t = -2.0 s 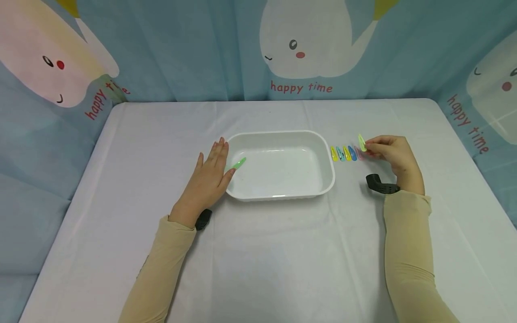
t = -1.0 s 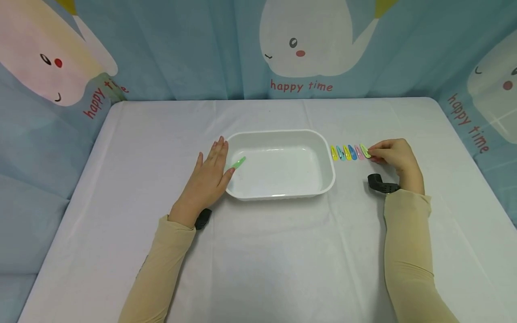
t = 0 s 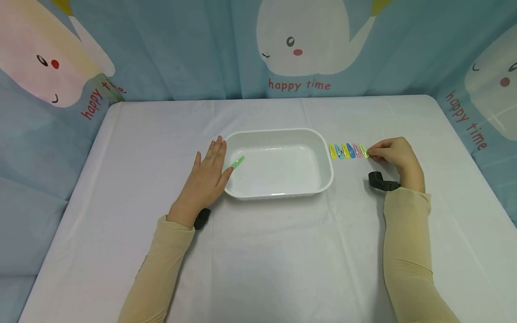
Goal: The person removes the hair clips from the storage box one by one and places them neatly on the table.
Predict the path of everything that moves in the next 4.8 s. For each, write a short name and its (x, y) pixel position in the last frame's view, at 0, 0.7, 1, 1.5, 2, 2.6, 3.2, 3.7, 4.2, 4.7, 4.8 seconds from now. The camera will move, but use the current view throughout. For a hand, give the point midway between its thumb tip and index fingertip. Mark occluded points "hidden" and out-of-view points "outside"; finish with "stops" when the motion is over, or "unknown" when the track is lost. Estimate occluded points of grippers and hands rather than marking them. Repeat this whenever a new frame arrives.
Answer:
right hand: (366, 151) (367, 143) (360, 134) (326, 131) (284, 134) (246, 151) (236, 156) (236, 158) (236, 164) stops

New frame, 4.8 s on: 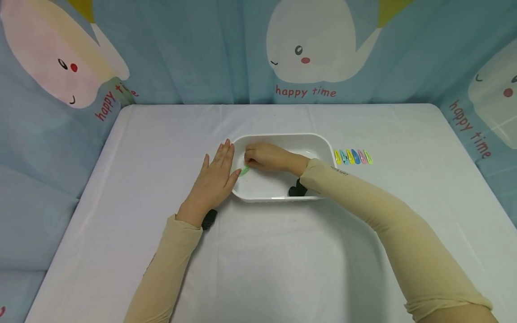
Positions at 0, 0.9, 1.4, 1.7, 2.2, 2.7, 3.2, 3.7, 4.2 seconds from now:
green hair clip: (245, 170) (246, 169) (243, 176) (239, 177) (241, 170) (256, 158) (279, 149) (305, 139) (331, 137)
right hand: (242, 166) (245, 169) (241, 170) (235, 168) (235, 161) (251, 147) (277, 138) (307, 128) (333, 126)

